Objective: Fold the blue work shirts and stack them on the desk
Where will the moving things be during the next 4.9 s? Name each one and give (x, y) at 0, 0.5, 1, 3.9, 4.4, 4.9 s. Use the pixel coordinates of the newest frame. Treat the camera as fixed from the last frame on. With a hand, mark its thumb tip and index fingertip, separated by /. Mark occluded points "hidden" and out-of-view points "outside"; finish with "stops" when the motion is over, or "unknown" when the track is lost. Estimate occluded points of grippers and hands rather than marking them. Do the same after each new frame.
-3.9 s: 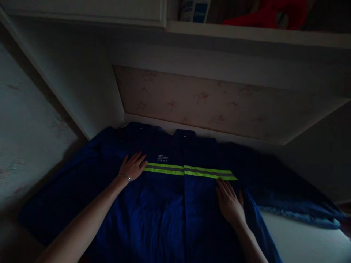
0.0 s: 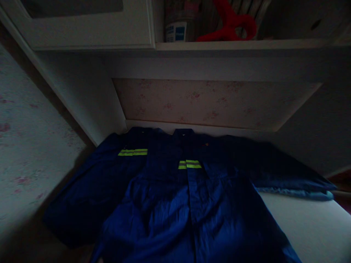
dark blue work shirt with reflective stripe: hidden hidden (194, 204) (275, 155) stops
dark blue work shirt with reflective stripe: (96, 186) (96, 186) (96, 186) (183, 161) (182, 180) (175, 180)

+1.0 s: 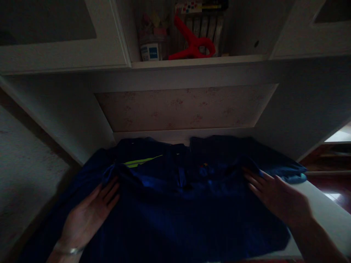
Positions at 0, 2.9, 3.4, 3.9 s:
dark blue work shirt with reflective stripe: (184, 208) (248, 150) stops
dark blue work shirt with reflective stripe: (82, 183) (170, 168) (175, 188) (168, 188)
left hand: (99, 187)/(109, 179) (171, 195)/(173, 193) (138, 169)/(139, 165) unknown
right hand: (265, 175)/(247, 167) (224, 134)/(224, 135) (194, 176)/(192, 168) (192, 179)/(191, 172)

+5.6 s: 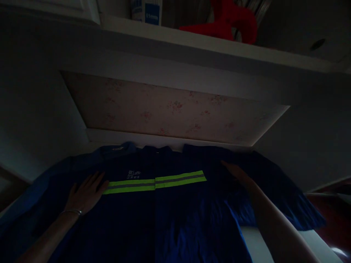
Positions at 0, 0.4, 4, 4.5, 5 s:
dark blue work shirt with reflective stripe: (156, 212) (156, 215) hidden hidden outside
right hand: (222, 161)/(224, 166) (232, 159)/(237, 154) unknown

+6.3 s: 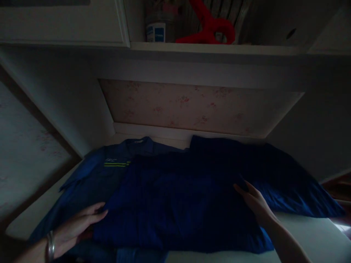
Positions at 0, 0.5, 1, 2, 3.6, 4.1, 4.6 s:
dark blue work shirt with reflective stripe: (184, 205) (186, 206) (212, 171) (208, 147) stops
lighter blue work shirt with thin stripes: (90, 186) (90, 186) (90, 186) (108, 203) (168, 196) (168, 198) (164, 199)
left hand: (110, 208)/(109, 205) (127, 191)/(128, 201) unknown
right hand: (233, 184)/(234, 179) (231, 187)/(230, 184) (276, 153)/(279, 151) (170, 170)/(174, 163) (207, 164)/(208, 157) unknown

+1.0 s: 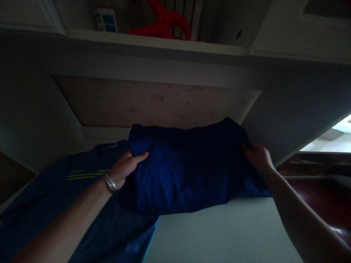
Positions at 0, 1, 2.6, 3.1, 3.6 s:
dark blue work shirt with reflective stripe: (189, 168) (166, 149) stops
lighter blue work shirt with thin stripes: (77, 205) (71, 222) (151, 201) (149, 202) (144, 204)
right hand: (240, 145)/(244, 143) (145, 173)/(151, 164) (186, 161)/(187, 154) unknown

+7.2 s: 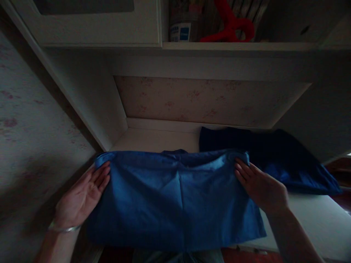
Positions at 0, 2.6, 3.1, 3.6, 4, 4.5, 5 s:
lighter blue work shirt with thin stripes: (178, 197) (254, 155) (254, 155) (254, 155) (249, 154) (220, 133) (167, 174)
right hand: (253, 167)/(239, 158) (218, 189)/(214, 188) unknown

